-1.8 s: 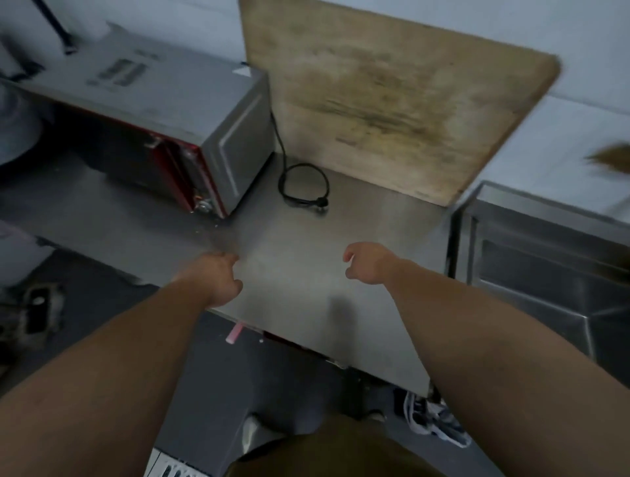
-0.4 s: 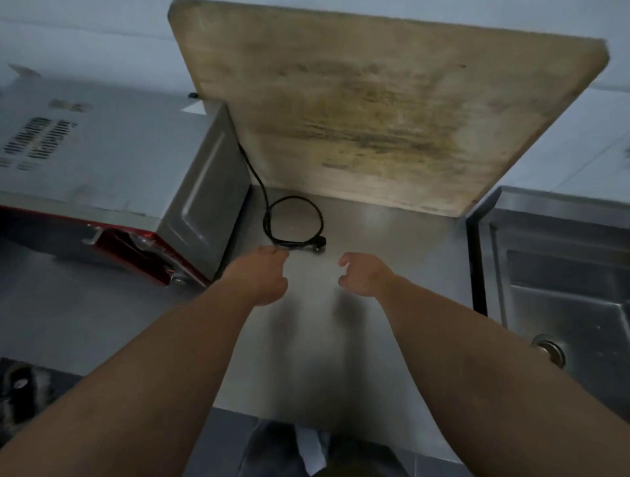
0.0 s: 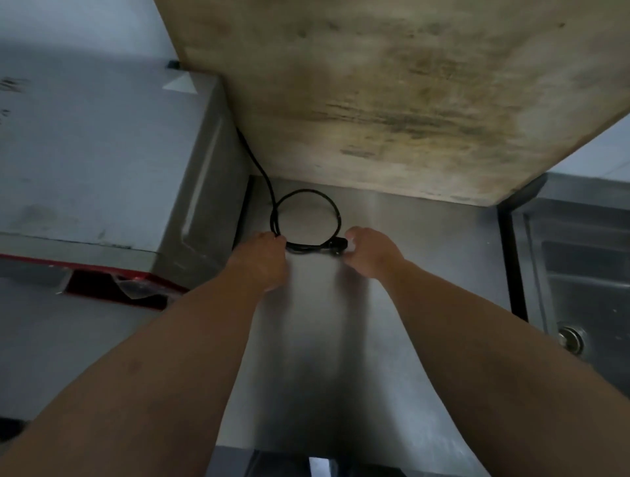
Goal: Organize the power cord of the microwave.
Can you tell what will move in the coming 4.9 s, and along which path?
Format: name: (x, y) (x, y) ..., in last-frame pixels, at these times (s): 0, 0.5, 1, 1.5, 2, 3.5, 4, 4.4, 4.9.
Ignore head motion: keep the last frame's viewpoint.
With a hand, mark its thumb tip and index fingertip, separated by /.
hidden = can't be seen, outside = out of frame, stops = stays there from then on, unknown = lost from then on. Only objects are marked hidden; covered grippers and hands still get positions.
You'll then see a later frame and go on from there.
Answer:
black microwave power cord with plug: (307, 191) (305, 190) (345, 146) (340, 167) (329, 176) (317, 161) (313, 172) (362, 164) (382, 210)
left hand: (277, 262)/(280, 241) (269, 248)/(270, 233) (297, 219)/(287, 215) (315, 240)/(320, 245) (297, 248)/(297, 249) (306, 245)/(298, 250) (328, 240)/(306, 255) (329, 226)/(316, 238) (296, 215)/(267, 185)
right hand: (344, 254)/(346, 235) (327, 248)/(330, 242) (366, 198)/(369, 193) (357, 250)/(359, 240) (332, 272)/(337, 259) (332, 214)/(334, 210) (348, 232)/(353, 234) (381, 216)/(386, 216) (398, 240)/(400, 237)

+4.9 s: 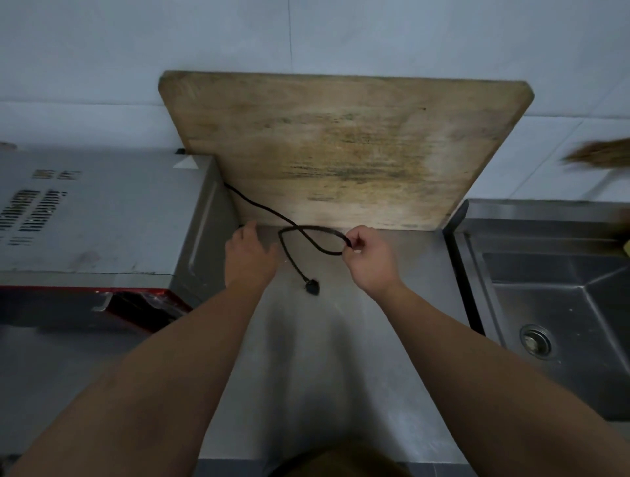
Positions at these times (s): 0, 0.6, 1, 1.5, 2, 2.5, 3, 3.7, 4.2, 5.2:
black microwave power cord with plug: (335, 233) (343, 228) (323, 225) (359, 228) (387, 230) (411, 251) (363, 208) (346, 223) (352, 248) (326, 244)
left hand: (273, 244)/(251, 225) (331, 242)/(321, 265) (322, 239)/(333, 247) (315, 250)/(312, 224) (366, 257)/(361, 221) (376, 251)/(358, 256) (327, 207)/(318, 209) (311, 214)/(310, 214) (333, 257)/(336, 252) (265, 261)/(267, 250)
right hand: (347, 252)/(346, 249) (363, 234)/(363, 232) (318, 289)/(312, 283) (368, 265)/(362, 265) (423, 279)/(419, 274) (473, 285)/(483, 286) (409, 253)/(413, 255) (332, 271)/(334, 270) (365, 258)/(371, 244) (340, 256)/(336, 254)

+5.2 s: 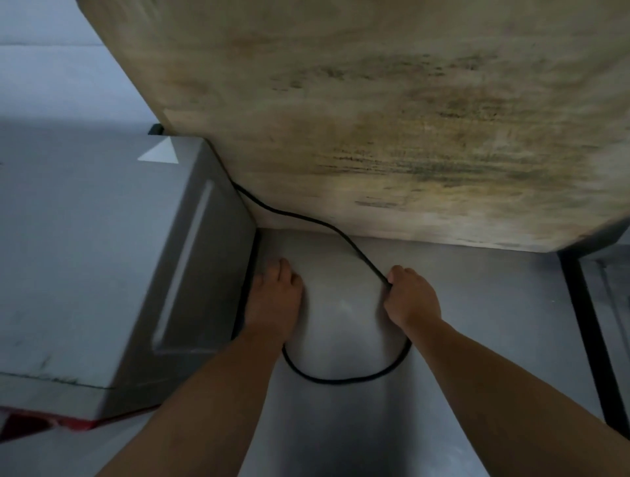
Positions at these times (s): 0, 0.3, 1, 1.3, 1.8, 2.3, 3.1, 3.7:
black microwave power cord with plug: (380, 275) (371, 278) (382, 253) (381, 241) (379, 240) (395, 241) (394, 242) (390, 255)
left hand: (287, 291)/(292, 272) (321, 336)/(327, 307) (313, 362)/(309, 341) (288, 319)/(297, 306) (307, 263)/(306, 265) (311, 254)/(316, 252) (305, 270)/(309, 267) (301, 298)/(307, 291)
right hand: (397, 288)/(392, 285) (378, 292)/(377, 287) (397, 265)/(396, 265) (404, 250)/(398, 243) (397, 239)/(400, 241) (374, 279)/(373, 278) (383, 262)/(378, 257) (377, 294)/(370, 274)

